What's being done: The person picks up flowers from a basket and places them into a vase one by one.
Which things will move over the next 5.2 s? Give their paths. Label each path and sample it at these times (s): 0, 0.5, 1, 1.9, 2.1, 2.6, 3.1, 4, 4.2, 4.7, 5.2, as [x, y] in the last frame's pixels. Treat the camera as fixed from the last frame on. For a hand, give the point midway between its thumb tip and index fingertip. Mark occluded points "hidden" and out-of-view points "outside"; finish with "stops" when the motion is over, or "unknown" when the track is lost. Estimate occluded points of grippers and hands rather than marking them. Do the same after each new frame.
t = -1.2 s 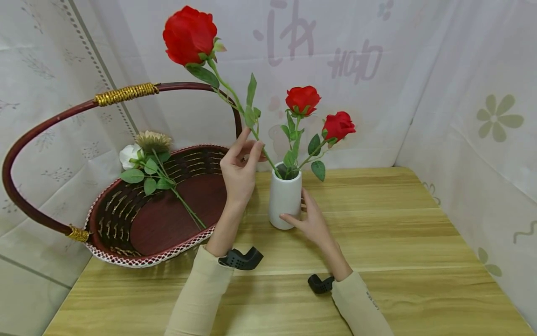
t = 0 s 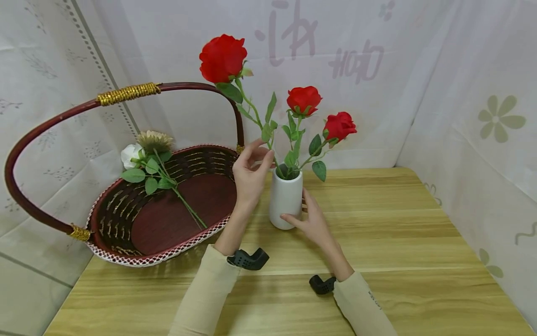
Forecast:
red artificial rose: [253, 110] [253, 111] [258, 114] [265, 122] [264, 122] [264, 123] [266, 121] [268, 120] [270, 119] [275, 116] [269, 120]
left hand: [263, 146] [264, 147] [266, 154] [269, 160] stops

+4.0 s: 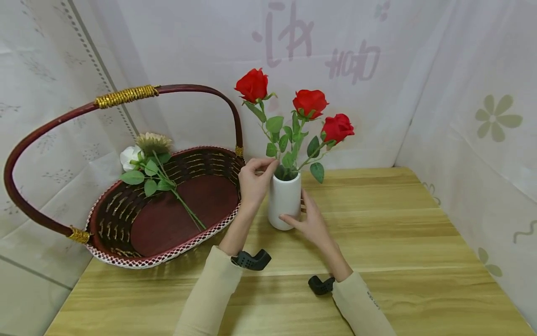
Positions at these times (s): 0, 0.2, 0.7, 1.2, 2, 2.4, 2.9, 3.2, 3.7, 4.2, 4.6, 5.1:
left hand: [270, 161] [271, 161] [273, 162] [269, 162] [252, 170] [241, 171] [220, 172] [209, 171] [195, 170] [181, 170] [169, 173] [162, 177]

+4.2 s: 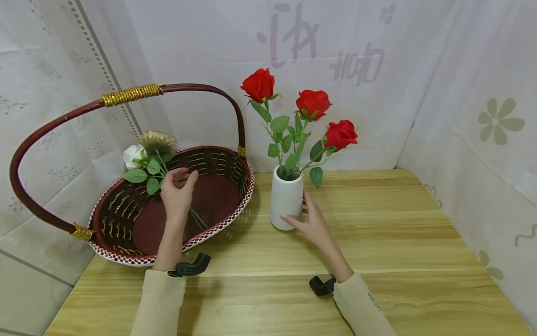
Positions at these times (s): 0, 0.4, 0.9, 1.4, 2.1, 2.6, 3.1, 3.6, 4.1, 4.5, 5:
left hand: [184, 169] [172, 172] [165, 176] [160, 176] [155, 181] [160, 182] [171, 185] [172, 185] [172, 182] [174, 182] [170, 180]

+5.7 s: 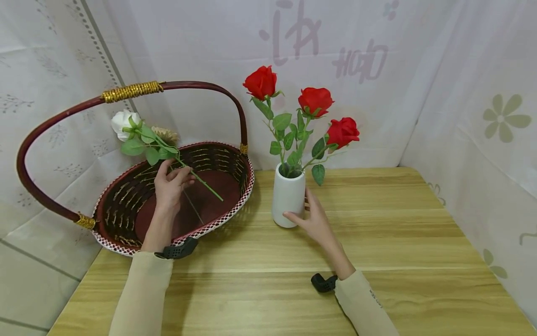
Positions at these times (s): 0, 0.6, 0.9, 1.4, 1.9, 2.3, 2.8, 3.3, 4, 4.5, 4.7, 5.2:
white artificial rose: [161, 147] [157, 145] [156, 145] [158, 148] [168, 152] [176, 156] [176, 157] [181, 157] [175, 153] [164, 147] [169, 145] [174, 140]
left hand: [173, 162] [168, 157] [165, 156] [168, 159] [183, 167] [193, 172] [194, 174] [205, 175] [206, 173] [203, 169] [208, 166] [211, 157]

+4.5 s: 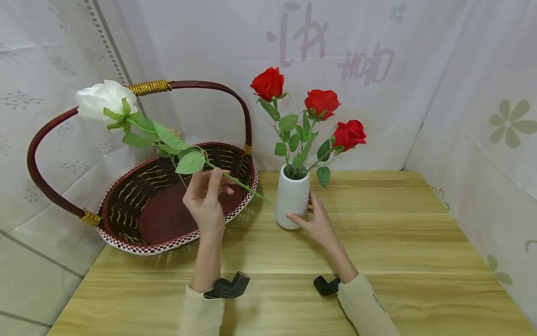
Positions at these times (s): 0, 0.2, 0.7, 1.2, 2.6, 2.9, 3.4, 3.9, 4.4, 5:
white artificial rose: [171, 146] [176, 143] [182, 138] [187, 128] [220, 122] [230, 122] [244, 122] [251, 124] stops
left hand: [209, 168] [214, 166] [217, 156] [222, 149] [256, 152] [262, 154] [270, 157] stops

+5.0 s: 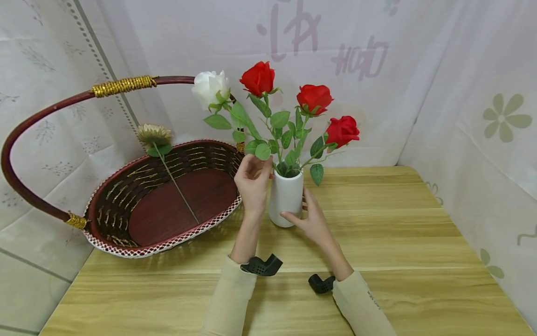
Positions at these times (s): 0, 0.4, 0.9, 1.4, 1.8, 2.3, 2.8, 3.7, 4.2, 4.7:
white artificial rose: [241, 123] [247, 125] [246, 126] [246, 127] [247, 127] [248, 135] [247, 133] [252, 138] stops

